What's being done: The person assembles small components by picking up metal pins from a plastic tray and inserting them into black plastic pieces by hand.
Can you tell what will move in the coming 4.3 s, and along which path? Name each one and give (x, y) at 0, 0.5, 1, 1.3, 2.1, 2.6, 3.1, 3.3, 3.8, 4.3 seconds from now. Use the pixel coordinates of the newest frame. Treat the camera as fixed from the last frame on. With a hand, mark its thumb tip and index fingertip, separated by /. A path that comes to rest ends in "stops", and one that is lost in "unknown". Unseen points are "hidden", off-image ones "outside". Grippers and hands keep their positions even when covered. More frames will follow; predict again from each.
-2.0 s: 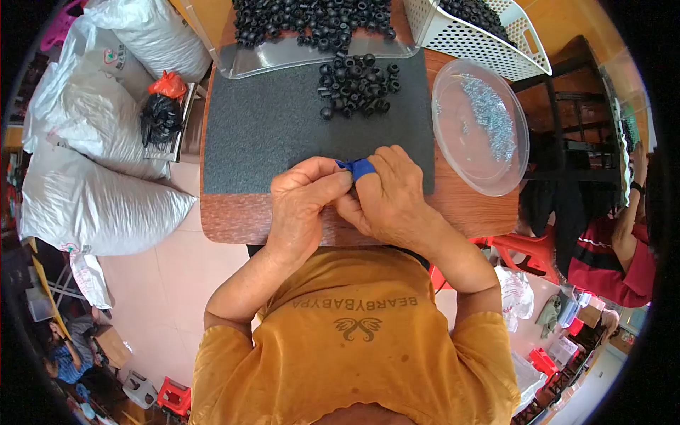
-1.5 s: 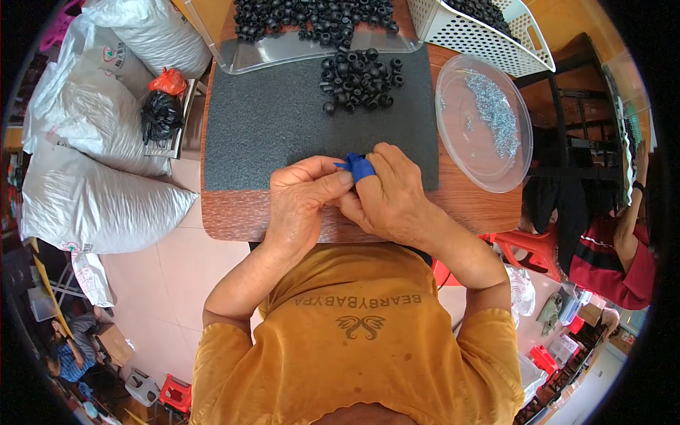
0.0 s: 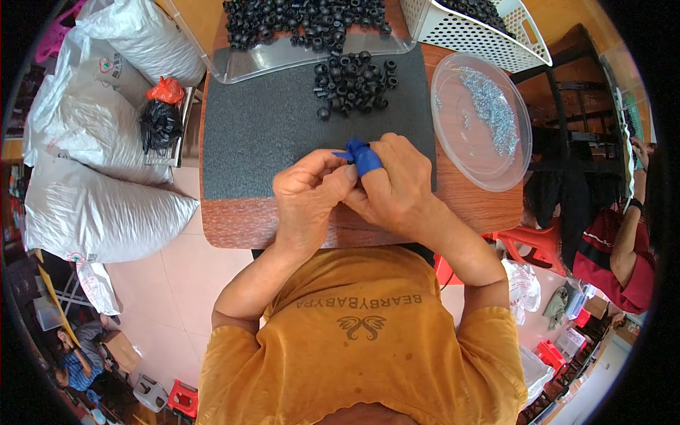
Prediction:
black plastic assembly: (353, 164) (348, 170) (352, 178) (351, 178) (352, 181) (351, 181) (349, 185) (347, 185) (352, 182) (357, 185)
left hand: (349, 165)/(354, 161) (346, 174)/(350, 171) (344, 174)/(351, 173) (343, 173)/(350, 170) (345, 181)/(350, 176) (347, 187)/(350, 177) (349, 198)/(350, 178) (349, 197)/(348, 178) (350, 190)/(350, 179) (351, 183)/(351, 178)
right hand: (352, 178)/(373, 175) (356, 196)/(369, 170) (359, 194)/(372, 182) (364, 184)/(373, 178) (366, 188)/(376, 188) (364, 188)/(372, 179) (367, 189)/(380, 189) (365, 193)/(377, 190) stops

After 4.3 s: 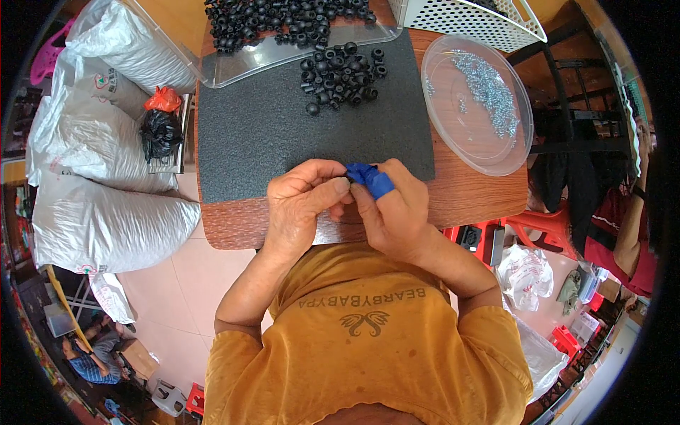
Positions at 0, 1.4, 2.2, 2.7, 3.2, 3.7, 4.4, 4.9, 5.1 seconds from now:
black plastic assembly: (350, 178) (352, 183) (353, 182) (349, 190) (354, 194) (348, 199) (350, 178) (350, 169) (349, 167)
left hand: (343, 177)/(344, 172) (348, 186)/(349, 180) (346, 180)/(350, 171) (346, 189)/(352, 194) (348, 192)/(357, 194) (346, 201)/(352, 192) (343, 177)/(351, 170) (340, 168)/(347, 164) (339, 166)/(344, 160)
right hand: (361, 188)/(368, 185) (362, 196)/(368, 186) (353, 192)/(359, 173) (347, 198)/(367, 189) (358, 200)/(382, 206) (357, 216)/(375, 211) (355, 191)/(371, 188) (351, 198)/(375, 185) (345, 189)/(369, 176)

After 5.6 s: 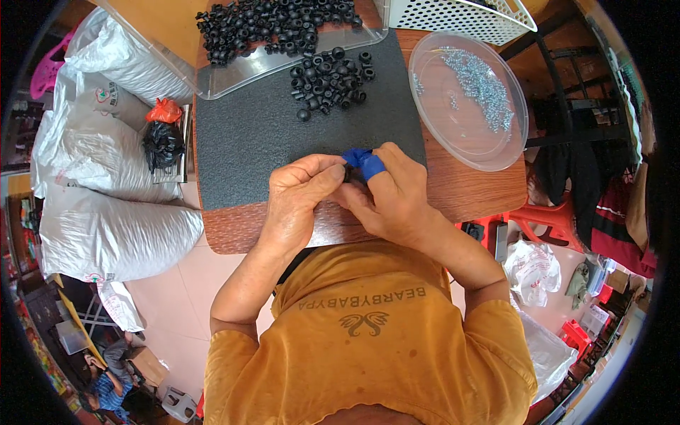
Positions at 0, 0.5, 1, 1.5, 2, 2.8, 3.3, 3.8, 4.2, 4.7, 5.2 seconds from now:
black plastic assembly: (347, 173) (344, 179) (345, 181) (344, 182) (343, 176) hidden hidden (364, 190) (366, 199) (363, 180) hidden
left hand: (338, 167)/(347, 165) (339, 177)/(351, 173) (343, 185)/(345, 175) (341, 186)/(343, 173) (339, 174)/(345, 169) (342, 186)/(343, 177) (339, 186)/(339, 172) (353, 186)/(361, 191) (361, 192)/(365, 213) (337, 173)/(350, 173) (283, 135)/(280, 123)
right hand: (352, 187)/(369, 182) (359, 184)/(369, 182) (357, 187)/(376, 192) (359, 192)/(371, 193) (346, 190)/(360, 191) (352, 206)/(361, 197) (341, 210)/(358, 201) (365, 199)/(387, 197) (366, 202)/(389, 203) (381, 164)/(406, 172) outside/(487, 6)

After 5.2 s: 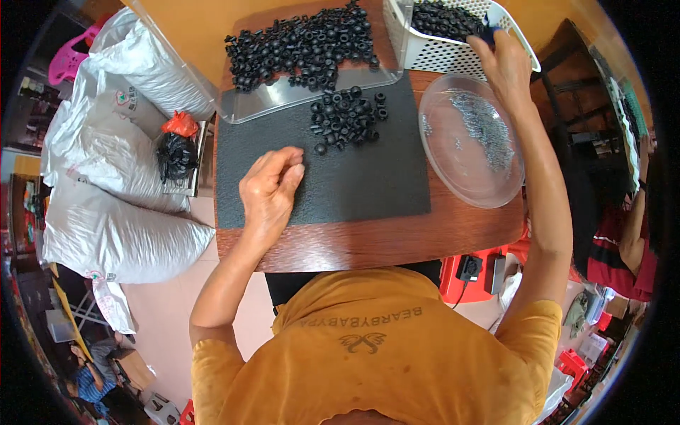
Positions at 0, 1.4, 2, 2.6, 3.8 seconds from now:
round black plastic shell: (321, 149) (316, 185) (320, 183) (322, 191) (350, 202)
left hand: (298, 166)/(297, 155) (313, 180)/(317, 172) (320, 182)/(322, 174) (319, 185)/(324, 180) (349, 208)/(346, 194)
right hand: (470, 40)/(492, 48) (377, 170)/(383, 171) (368, 171)/(373, 167) (454, 60)/(470, 64) (363, 200)/(369, 202)

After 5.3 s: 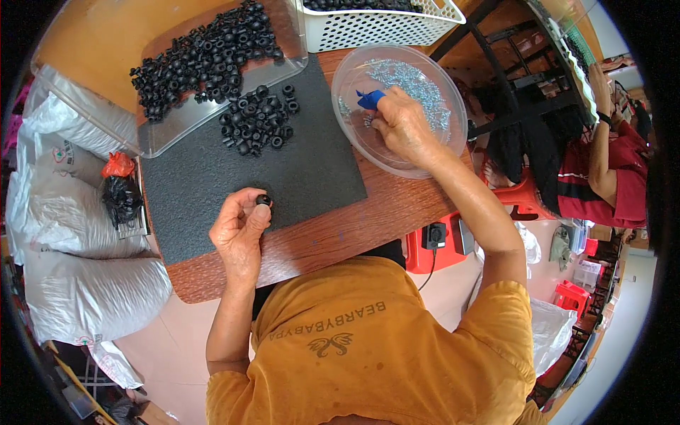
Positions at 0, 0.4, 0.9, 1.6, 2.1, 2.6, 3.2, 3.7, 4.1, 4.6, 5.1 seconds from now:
round black plastic shell: (263, 201) (263, 201) (262, 201) (261, 201) (260, 201) (263, 209) (270, 213) (251, 214) (241, 206) (237, 207) (233, 208)
small metal pin: hidden hidden hidden hidden hidden (273, 209) (262, 212) (253, 213) (244, 205) (240, 206) (235, 207)
right hand: (376, 121)/(381, 113) (372, 118)/(387, 117) (376, 112)/(386, 119) (370, 122)/(382, 118) (368, 126)/(379, 120) (284, 207)/(283, 189) (278, 207)/(290, 197) (256, 207)/(266, 205) (257, 163)/(263, 153) (243, 144)/(241, 138) (236, 162)/(238, 157)

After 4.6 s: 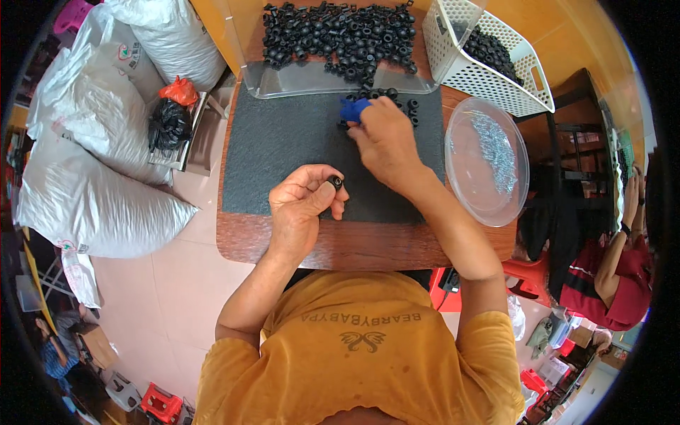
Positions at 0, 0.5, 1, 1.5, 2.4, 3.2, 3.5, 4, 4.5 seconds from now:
round black plastic shell: (339, 184) (334, 183) (336, 166) (345, 181) (360, 195) (365, 202) (368, 206) stops
right hand: (357, 130)/(363, 124) (344, 142)/(349, 139) (353, 175)/(358, 162) (361, 197)/(371, 189) (387, 197)/(392, 180) (383, 203)/(390, 189) (384, 204)/(391, 191) (386, 207)/(394, 195) (381, 208)/(386, 197)

